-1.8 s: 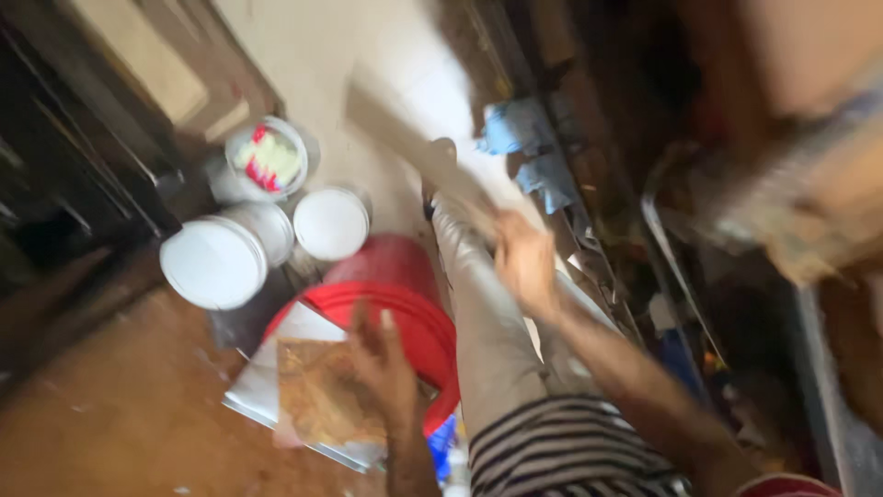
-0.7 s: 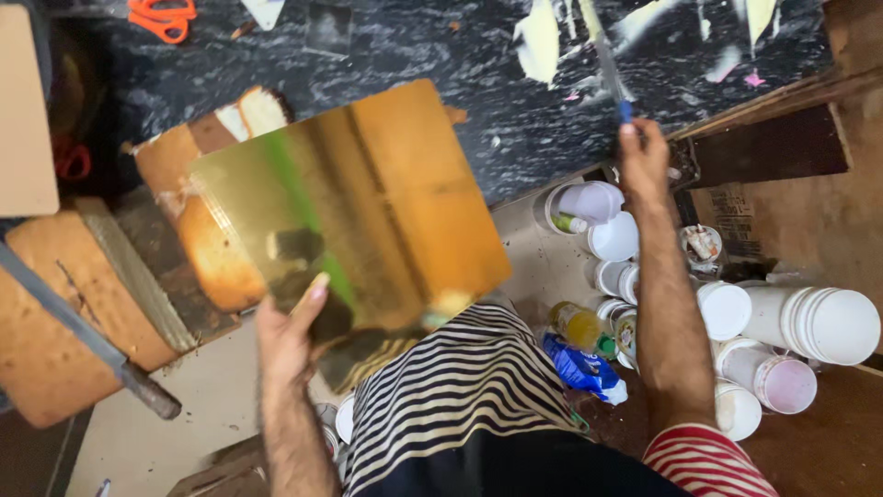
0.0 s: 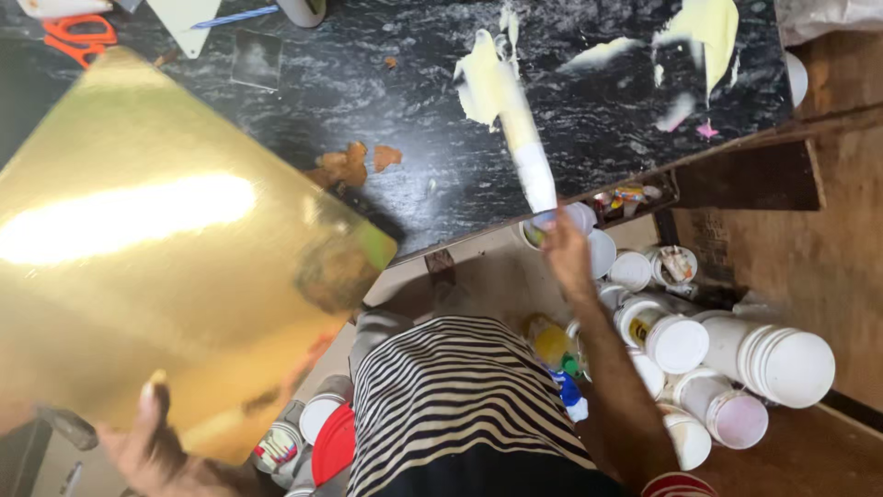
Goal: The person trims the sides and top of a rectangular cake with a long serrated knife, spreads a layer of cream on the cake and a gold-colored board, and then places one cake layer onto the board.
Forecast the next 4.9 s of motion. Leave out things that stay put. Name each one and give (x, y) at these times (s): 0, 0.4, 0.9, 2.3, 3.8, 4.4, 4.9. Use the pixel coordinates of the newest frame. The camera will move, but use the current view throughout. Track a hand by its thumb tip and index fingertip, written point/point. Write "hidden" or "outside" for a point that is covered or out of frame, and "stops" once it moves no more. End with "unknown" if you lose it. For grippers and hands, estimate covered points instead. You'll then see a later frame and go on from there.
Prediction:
square gold cake board: (172, 255) (160, 303) (288, 234) (403, 215) (334, 223) outside outside
blue-handled icing spatula: (524, 145) (527, 82) (608, 138) (526, 207) (519, 128) (488, 144) (488, 144)
brown cake slab topped with a white strip: (182, 191) (182, 191) (182, 191) (182, 191) (182, 191) (182, 191) (201, 217)
left hand: (150, 396)/(103, 369) (122, 472)/(116, 447) (237, 319)/(220, 300) (362, 255)/(335, 224) (269, 313)/(238, 283) outside outside
right hand: (558, 224)/(562, 207) (559, 144)/(566, 116) (617, 222)/(618, 210) (548, 269)/(547, 237) (534, 218)/(537, 184) (272, 201)/(271, 196) (185, 157)/(197, 167)

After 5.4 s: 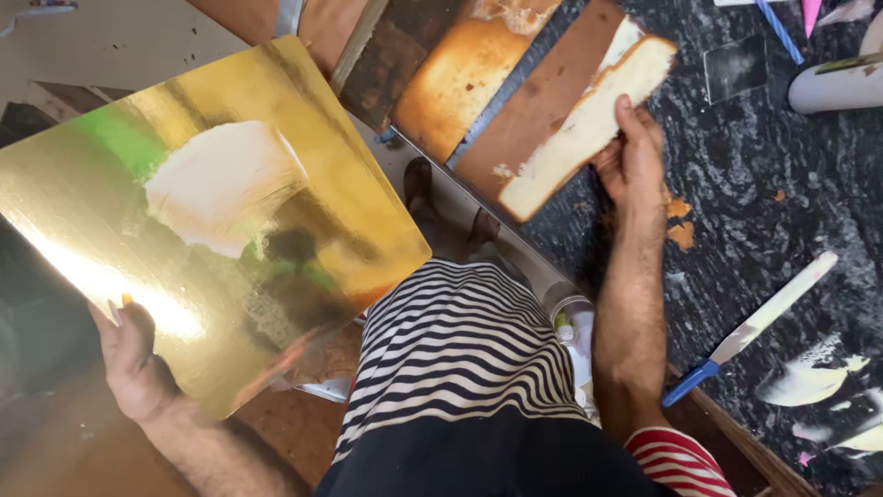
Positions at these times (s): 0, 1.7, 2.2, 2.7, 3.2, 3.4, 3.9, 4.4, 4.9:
square gold cake board: (214, 221) (401, 209) (446, 125) (407, 95) (448, 106) (522, 100) stops
golden-brown rectangular cake slab: (466, 76) (402, 174) (410, 81) (388, 54) (430, 77) (488, 93) (485, 89) (485, 68) (475, 55)
brown cake slab topped with a white strip: (566, 113) (641, 138) (641, 138) (627, 155) (644, 173) (696, 214) stops
left hand: (129, 308)/(108, 264) (317, 277)/(329, 238) (326, 181)/(363, 152) (297, 139)/(337, 114) (366, 175)/(381, 148) (417, 194)/(449, 165) (438, 208)/(416, 109) (421, 192)/(425, 102) (498, 125)/(499, 24)
right hand: (627, 103)/(611, 98) (415, 158)/(415, 94) (566, 224)/(578, 195) (662, 160)/(670, 166) (664, 183)/(681, 164) (715, 223)/(723, 204) (623, 186)/(652, 162) (473, 124)/(522, 93) (534, 152)/(561, 141)

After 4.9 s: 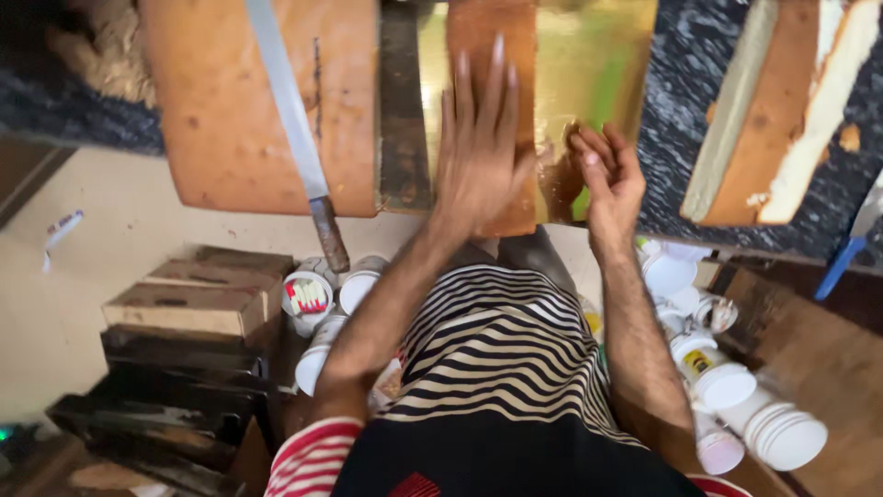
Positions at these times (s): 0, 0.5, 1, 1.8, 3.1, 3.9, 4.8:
blue-handled icing spatula: (864, 224) (864, 224) outside outside outside (859, 188) (792, 297)
golden-brown rectangular cake slab: (491, 104) (490, 127) stops
brown cake slab topped with a white strip: (775, 110) (775, 110) (763, 106) (798, 125) (798, 143) (762, 141) (762, 141)
left hand: (554, 161)/(511, 74) (594, 118)/(551, 29) (773, 110)/(700, 65) (842, 118)/(823, 89) (774, 284)/(786, 207) (657, 319)/(643, 270) (565, 283)/(548, 251)
right hand: (591, 157)/(608, 128) (822, 287)/(848, 273) outside (882, 280)/outside outside outside/(865, 196) outside/(849, 306)

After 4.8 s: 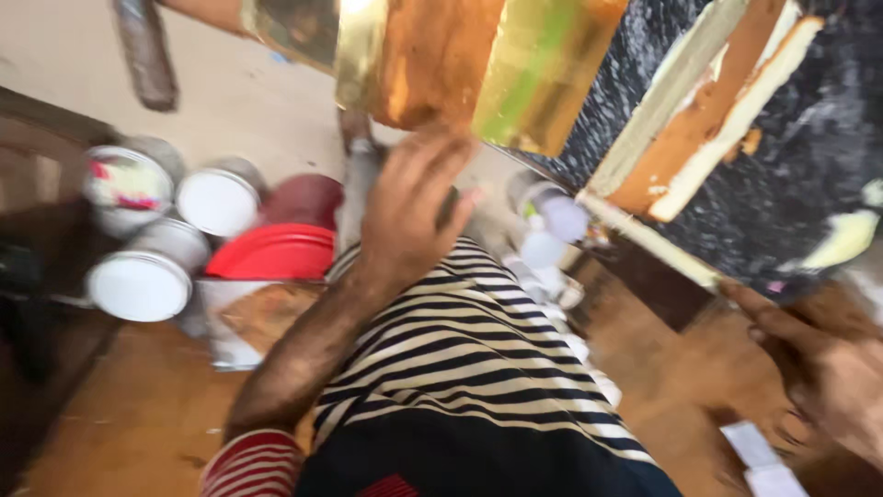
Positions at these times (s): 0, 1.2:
blue-handled icing spatula: (683, 262) (689, 211)
right hand: (762, 320)/(728, 278) (770, 294)/(709, 242)

